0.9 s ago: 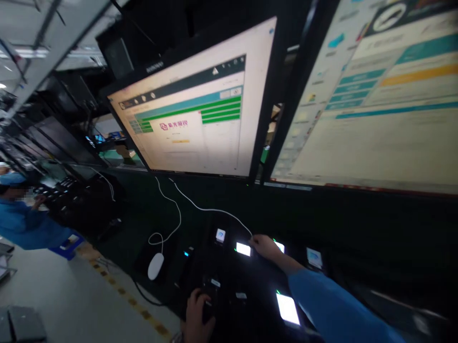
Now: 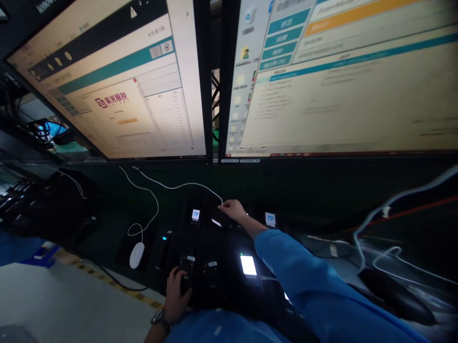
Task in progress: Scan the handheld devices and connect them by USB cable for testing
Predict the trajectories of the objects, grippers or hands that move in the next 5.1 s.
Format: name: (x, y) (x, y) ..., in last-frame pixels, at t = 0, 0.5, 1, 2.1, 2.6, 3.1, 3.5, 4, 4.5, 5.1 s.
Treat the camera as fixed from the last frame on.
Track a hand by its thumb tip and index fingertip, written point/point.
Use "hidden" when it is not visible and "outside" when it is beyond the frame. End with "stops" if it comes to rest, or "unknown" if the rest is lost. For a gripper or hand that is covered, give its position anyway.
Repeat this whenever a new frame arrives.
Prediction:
white USB cable: (177, 187) (157, 195) (157, 195) (157, 195) (157, 195) (157, 189) (174, 212) (158, 226) (151, 219) (151, 219)
black handheld device: hidden hidden hidden (293, 287) (291, 285) (305, 308) (295, 316) (194, 281) (181, 282) (194, 264)
barcode scanner with blue light: (164, 245) (164, 245) (164, 245) (164, 245) (164, 245) (164, 245) (164, 245) (164, 245) (164, 244) (163, 288)
right hand: (219, 207)/(221, 210) (217, 218)/(220, 216) (218, 215)/(220, 213) (296, 308)/(303, 294) (288, 299)/(308, 288) (300, 322)/(314, 306) (288, 330)/(286, 302) (193, 298)/(189, 277) (177, 300)/(176, 280) (184, 275)/(189, 260)

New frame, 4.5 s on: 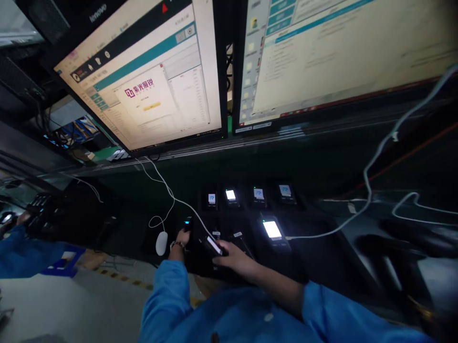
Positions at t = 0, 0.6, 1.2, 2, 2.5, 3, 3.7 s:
white USB cable: (175, 199) (175, 199) (175, 199) (175, 199) (175, 199) (178, 194) (191, 186)
black handheld device: (214, 248) (222, 233) (221, 237) (220, 235) (220, 234) (201, 246) (195, 245)
barcode scanner with blue light: (187, 227) (201, 250) (198, 253) (194, 250) (180, 234) stops
left hand: (189, 222)/(191, 224) (211, 261)/(211, 259) (209, 263)/(208, 264) (206, 259)/(205, 264) (185, 239)/(184, 234) (196, 238)/(206, 232) (187, 237)/(197, 228)
right hand: (214, 261)/(208, 249) (216, 243)/(216, 231) (220, 254)/(211, 238) (222, 253)/(211, 236) (218, 241)/(208, 229) (213, 233)/(208, 228) (209, 238)/(210, 238)

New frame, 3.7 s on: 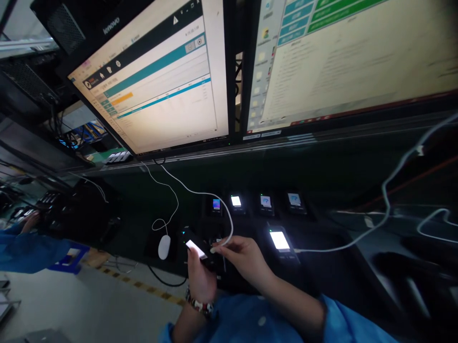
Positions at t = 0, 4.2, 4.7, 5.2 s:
white USB cable: (197, 192) (195, 196) (221, 193) (208, 200)
black handheld device: (198, 252) hidden (349, 269) (346, 273)
right hand: (213, 247)/(214, 247) (216, 238)/(213, 243) (260, 248)/(236, 249) (260, 253)/(251, 254)

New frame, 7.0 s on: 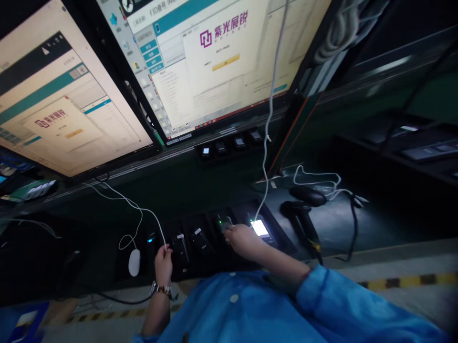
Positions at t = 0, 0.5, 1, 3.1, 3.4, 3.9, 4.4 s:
white USB cable: (140, 209) (150, 207) (153, 203) (151, 208) stops
black handheld device: (181, 250) (181, 250) (181, 250) (180, 251) (179, 249) (174, 264) (177, 261)
left hand: (171, 247)/(170, 246) (169, 248)/(169, 239) (155, 238)/(156, 243) (185, 267)/(168, 243) (185, 266)/(173, 242) (168, 260)/(181, 256) (165, 251)/(183, 248)
right hand: (232, 236)/(228, 238) (181, 258)/(182, 262) (193, 246)/(194, 251) (195, 245)/(194, 252) (197, 246)/(196, 252) (188, 257)/(191, 261) (189, 255)/(190, 261)

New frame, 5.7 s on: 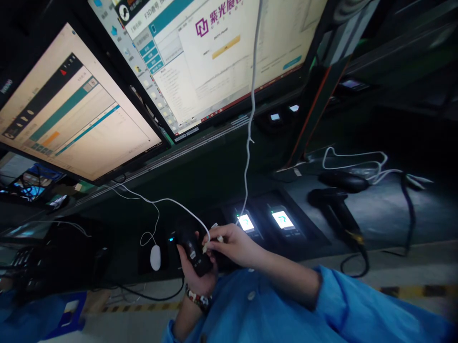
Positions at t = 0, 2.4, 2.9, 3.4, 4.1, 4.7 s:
long white USB cable: (250, 124) (250, 124) (250, 124) (250, 124) (292, 99) (277, 109)
black handheld device: (195, 251) (188, 233) stops
black handheld device: hidden (222, 230) (223, 239) (221, 246) (217, 252) (218, 253)
black barcode scanner: (333, 207) (263, 228) (307, 192) (310, 201) (315, 205) (315, 205)
left hand: (179, 243)/(198, 236) (232, 242)/(222, 235) (224, 240)/(220, 230) (218, 239)/(231, 235) (220, 251)/(232, 249) (220, 248)/(233, 253)
right hand: (204, 244)/(205, 248) (277, 244)/(266, 227) (311, 201)/(317, 197) (300, 198)/(313, 206) (244, 248)/(233, 249) (240, 255)/(238, 264)

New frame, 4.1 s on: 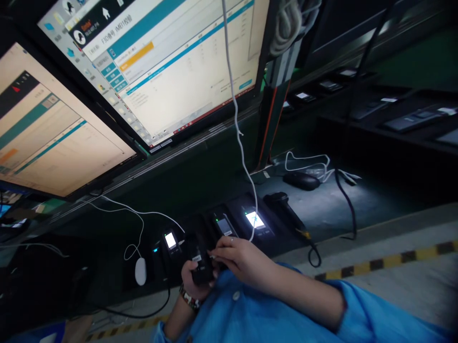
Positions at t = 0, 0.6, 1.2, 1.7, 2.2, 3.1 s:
black handheld device: (257, 223) (257, 223) (257, 223) (257, 223) (257, 223) (225, 183)
black handheld device: (172, 244) (172, 244) (172, 244) (172, 244) (172, 244) (169, 205)
black handheld device: (198, 260) (199, 261) (196, 231) (198, 227) (198, 228) (189, 195)
black handheld device: (225, 228) (225, 228) (225, 228) (225, 228) (225, 228) (208, 193)
black slotted tray: (213, 235) (213, 235) (213, 235) (210, 238) (209, 232) (195, 191)
left hand: (198, 261)/(209, 257) (197, 257)/(210, 261) (202, 234)/(203, 231) (192, 242)/(189, 232) (169, 269)/(168, 257) (168, 218)/(166, 218)
right hand: (218, 255)/(209, 258) (215, 263)/(214, 272) (225, 237)/(217, 235) (278, 229)/(278, 220) (276, 227)/(270, 221) (239, 186)/(237, 182)

